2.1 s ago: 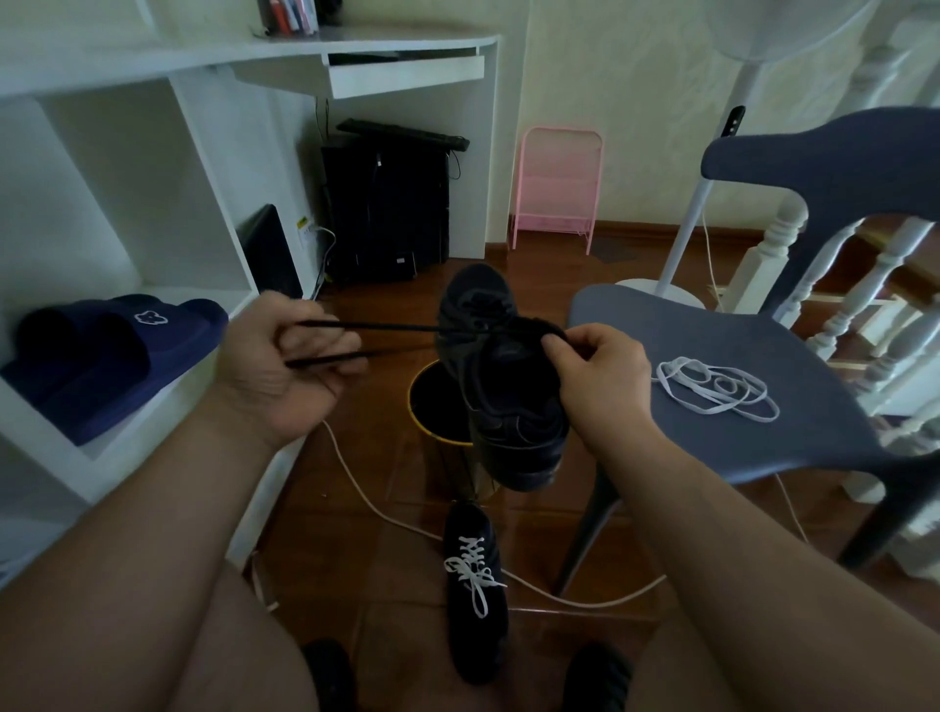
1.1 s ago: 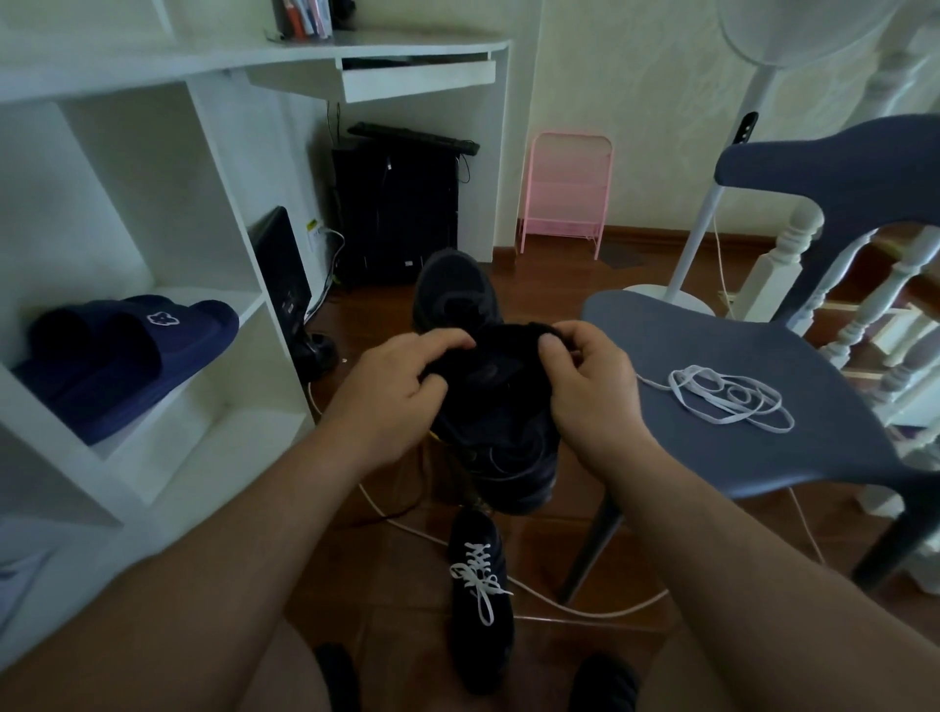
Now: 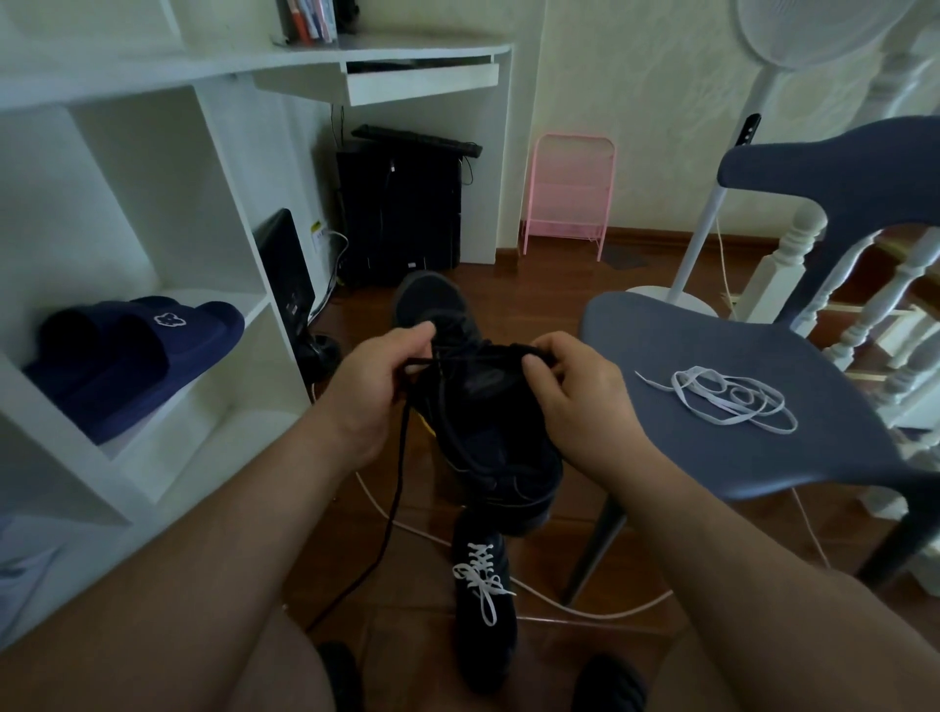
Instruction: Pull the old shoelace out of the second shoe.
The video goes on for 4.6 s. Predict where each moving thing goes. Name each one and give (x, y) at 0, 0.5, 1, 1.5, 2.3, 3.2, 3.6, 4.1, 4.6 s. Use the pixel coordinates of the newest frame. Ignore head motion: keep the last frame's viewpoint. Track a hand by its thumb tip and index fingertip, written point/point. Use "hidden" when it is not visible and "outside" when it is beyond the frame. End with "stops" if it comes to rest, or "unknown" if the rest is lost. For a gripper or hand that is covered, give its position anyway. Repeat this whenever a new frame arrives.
black sneaker: (482, 404) (490, 401) (488, 410) (493, 392) (490, 409) (469, 407) (474, 428) (458, 411) (457, 405)
black shoelace: (417, 367) (444, 349) (450, 366) (441, 361) (424, 387) (468, 343) (495, 358) (514, 362) (533, 368)
left hand: (434, 331)/(429, 368) (428, 334)/(445, 359) (462, 379)/(451, 401) (405, 327)/(408, 334) (415, 356)/(408, 378) (447, 364)/(426, 363) (470, 377)/(448, 381) (446, 343)/(425, 353) (439, 342)/(419, 349)
right hand: (530, 353)/(526, 365) (546, 351)/(543, 363) (522, 362)/(525, 372) (547, 346)/(546, 356) (545, 353)/(547, 370) (533, 384)/(530, 365) (513, 395)/(496, 370) (519, 370)/(510, 369) (561, 362)/(548, 379)

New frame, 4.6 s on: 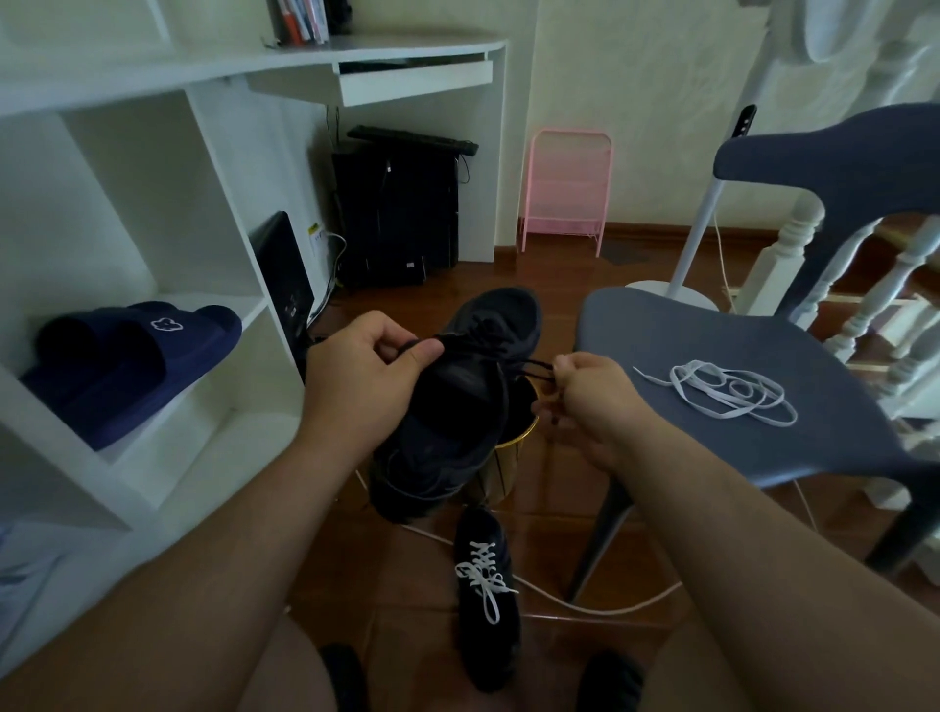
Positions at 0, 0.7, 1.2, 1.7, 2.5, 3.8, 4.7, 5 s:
black sneaker: (452, 404) (437, 395) (448, 411) (441, 401) (443, 405) (398, 399) (447, 387) (469, 435)
black shoelace: (529, 366) (530, 372) (492, 375) (548, 391) (497, 386) (518, 359) (491, 341) (497, 369)
left hand: (434, 341)/(413, 349) (419, 333)/(397, 342) (442, 353)/(423, 354) (427, 343)/(409, 348) (428, 347)/(409, 352) (379, 325)/(362, 335) (424, 335)/(409, 343) (467, 365)/(448, 375)
right hand: (557, 359)/(544, 376) (580, 375)/(581, 388) (491, 387)/(493, 386) (585, 392)/(586, 393) (504, 384)/(503, 385) (576, 348)/(586, 375) (480, 384)/(490, 361) (488, 372)/(493, 365)

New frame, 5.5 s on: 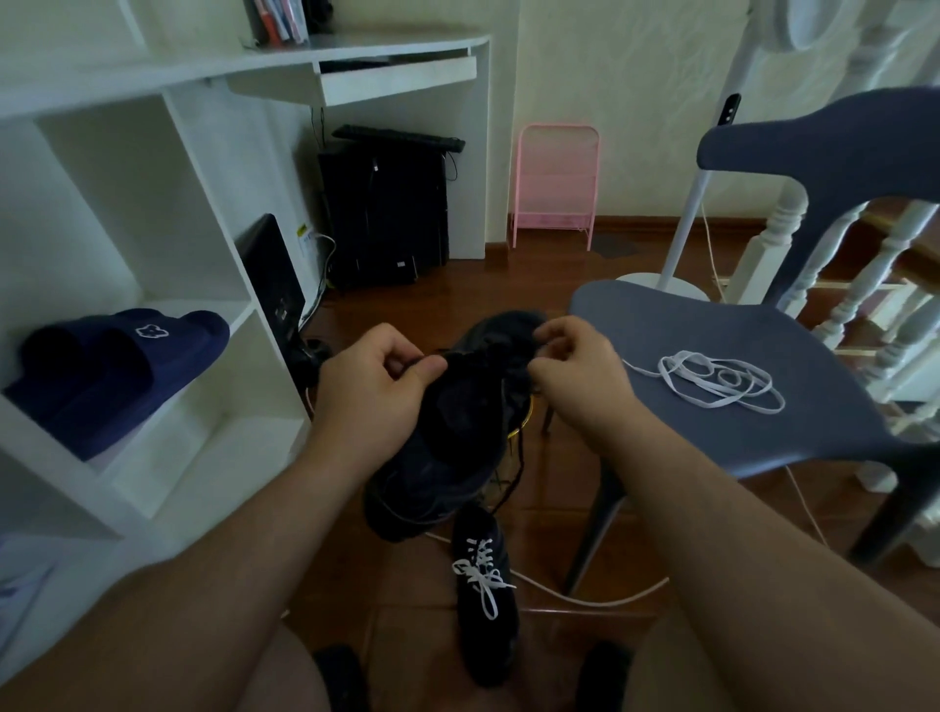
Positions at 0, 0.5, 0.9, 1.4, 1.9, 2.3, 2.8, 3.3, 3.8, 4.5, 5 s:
black sneaker: (455, 424) (450, 437) (432, 419) (438, 415) (437, 415) (454, 408) (457, 415) (466, 428) (496, 414) (489, 409) (471, 425)
black shoelace: (514, 360) (488, 366) (496, 362) (507, 359) (479, 370) (462, 341) (453, 360) (458, 365) (376, 370) (385, 399) (448, 370)
left hand: (438, 356)/(419, 366) (440, 358)/(421, 368) (414, 344)/(393, 357) (409, 338)/(391, 352) (415, 341)/(397, 357) (408, 359)/(399, 349) (455, 375)/(455, 378) (460, 362)/(459, 394) (361, 360)/(348, 379) (398, 400)/(376, 402) (468, 373)/(465, 380)
right hand: (538, 371)/(528, 353) (491, 361)/(508, 382) (520, 370)/(511, 350) (541, 355)/(556, 374) (453, 384)/(482, 399) (491, 354)/(497, 377) (478, 361)/(487, 384) (476, 365)/(484, 383) (526, 345)/(528, 367) (525, 340)/(521, 362) (490, 355)/(490, 379)

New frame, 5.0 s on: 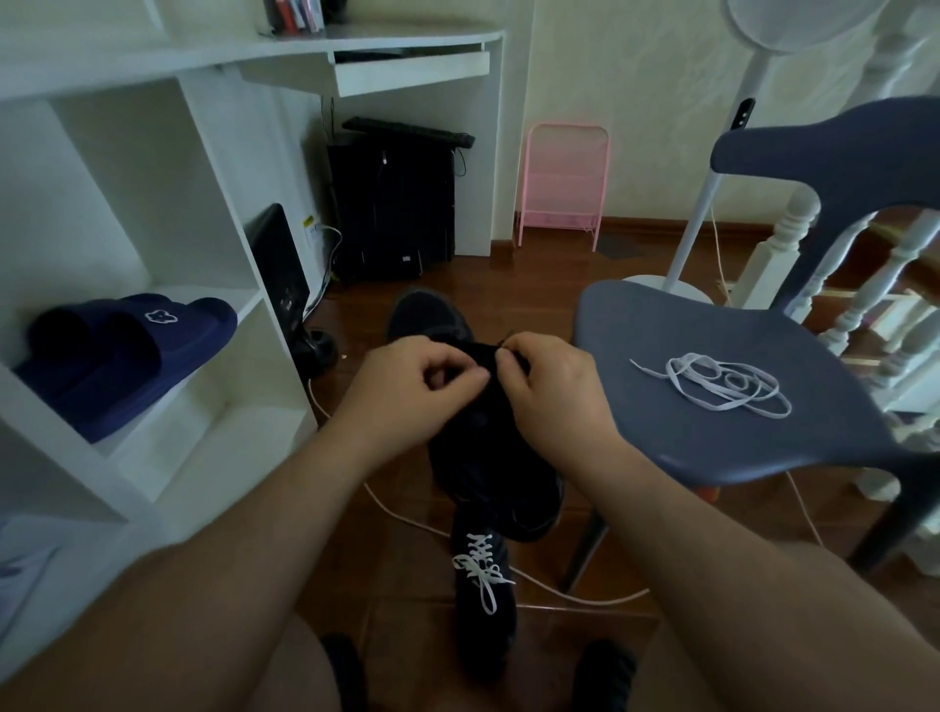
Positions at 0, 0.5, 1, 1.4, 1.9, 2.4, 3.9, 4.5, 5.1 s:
black sneaker: (482, 420) (491, 420) (482, 439) (489, 430) (508, 419) (494, 425) (475, 423) (487, 441) (493, 452)
black shoelace: (461, 364) (428, 354) (461, 369) (462, 368) (427, 384) (425, 410) (465, 361) (493, 362) (473, 384)
left hand: (481, 367)/(477, 374) (425, 337)/(419, 365) (464, 366)/(462, 379) (478, 369)/(459, 400) (431, 363)/(425, 399) (458, 394)/(446, 411) (437, 387)/(413, 419) (449, 387)/(430, 419) (462, 398)/(440, 427)
right hand: (503, 350)/(502, 375) (516, 338)/(512, 350) (481, 378)/(478, 377) (495, 369)/(497, 378) (526, 358)/(539, 385) (511, 358)/(519, 379) (516, 387)/(524, 389) (526, 354)/(536, 363) (479, 387)/(477, 387)

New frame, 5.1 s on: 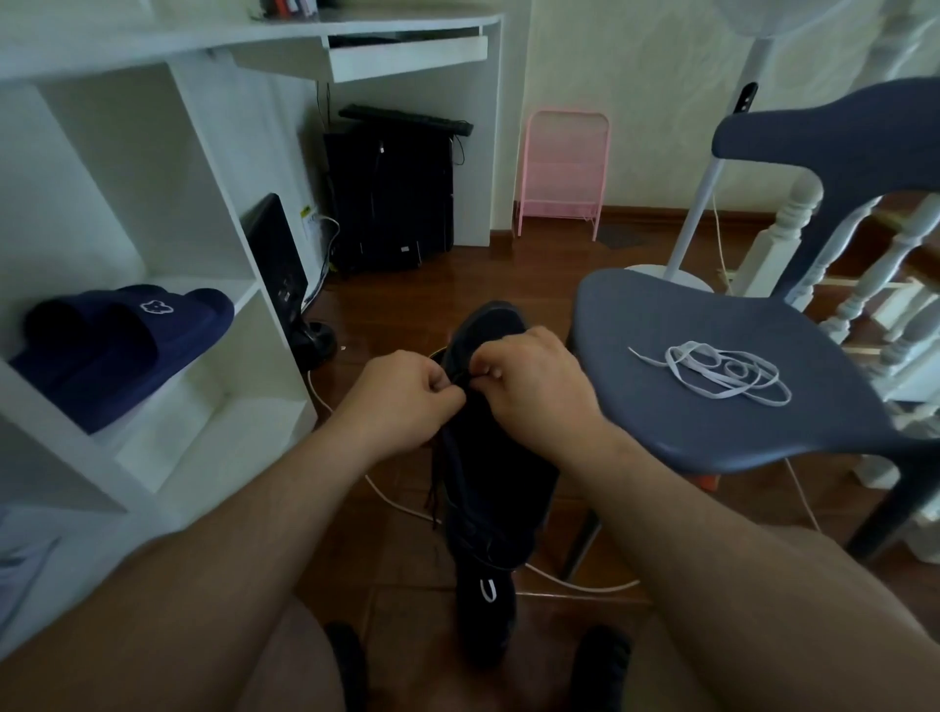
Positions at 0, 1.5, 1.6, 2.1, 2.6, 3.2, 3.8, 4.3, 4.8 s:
black sneaker: (491, 440) (478, 432) (471, 423) (470, 443) (478, 437) (484, 442) (487, 449) (477, 445) (460, 438)
black shoelace: (470, 373) (458, 373) (477, 349) (466, 371) (526, 355) (473, 368) (463, 373) (483, 363) (548, 416)
left hand: (459, 386)/(437, 416) (445, 380)/(429, 410) (434, 376)/(416, 407) (451, 380)/(433, 409) (438, 370)/(412, 405) (447, 380)/(424, 410) (451, 386)/(424, 414) (441, 383)/(417, 409) (418, 370)/(387, 397)
right hand: (476, 376)/(474, 376) (462, 373)/(461, 371) (511, 350)/(519, 358) (462, 374)/(463, 359) (554, 350)/(568, 369) (480, 365)/(486, 367) (463, 375)/(469, 370) (492, 379)/(487, 359) (575, 355)/(592, 368)

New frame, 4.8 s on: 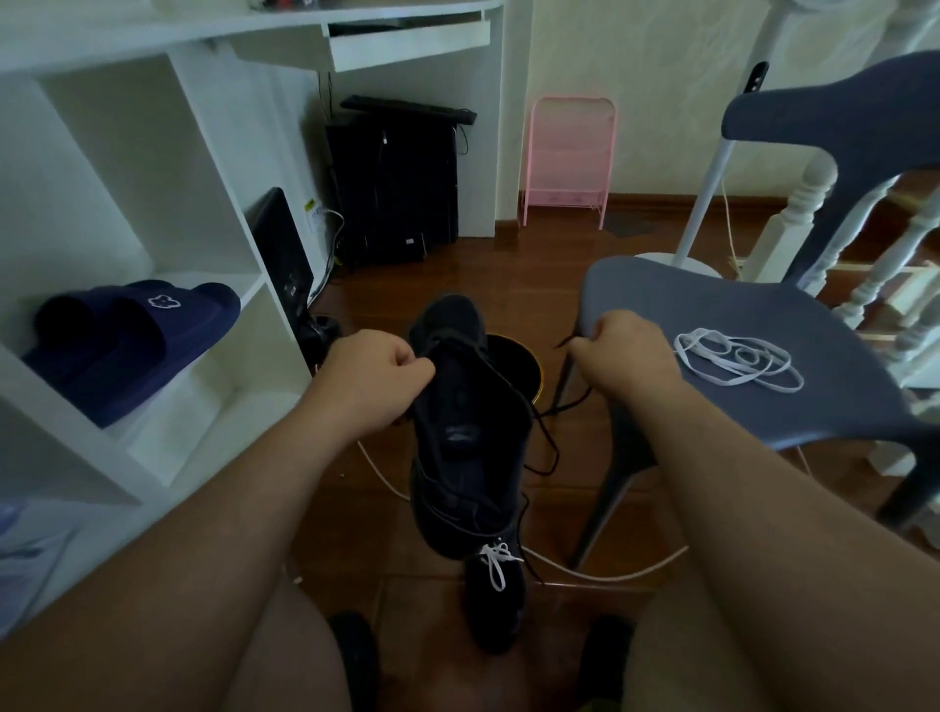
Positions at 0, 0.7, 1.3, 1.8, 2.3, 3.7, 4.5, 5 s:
black sneaker: (467, 427) (474, 405) (457, 413) (471, 418) (484, 409) (478, 404) (502, 387) (473, 413)
black shoelace: (555, 405) (484, 340) (465, 351) (467, 347) (458, 344) (455, 331) (365, 434) (456, 343)
left hand: (423, 360)/(393, 387) (430, 381)/(410, 398) (462, 357)/(458, 342) (456, 350)/(462, 343) (467, 357)/(469, 336) (447, 325)/(439, 332) (348, 426)/(327, 417) (459, 343)/(445, 335)
right hand: (582, 343)/(600, 356) (506, 349)/(524, 374) (486, 364)/(470, 365) (480, 362)/(482, 361) (492, 348)/(499, 368) (500, 343)/(507, 367) (540, 330)/(560, 360) (483, 352)/(491, 373)

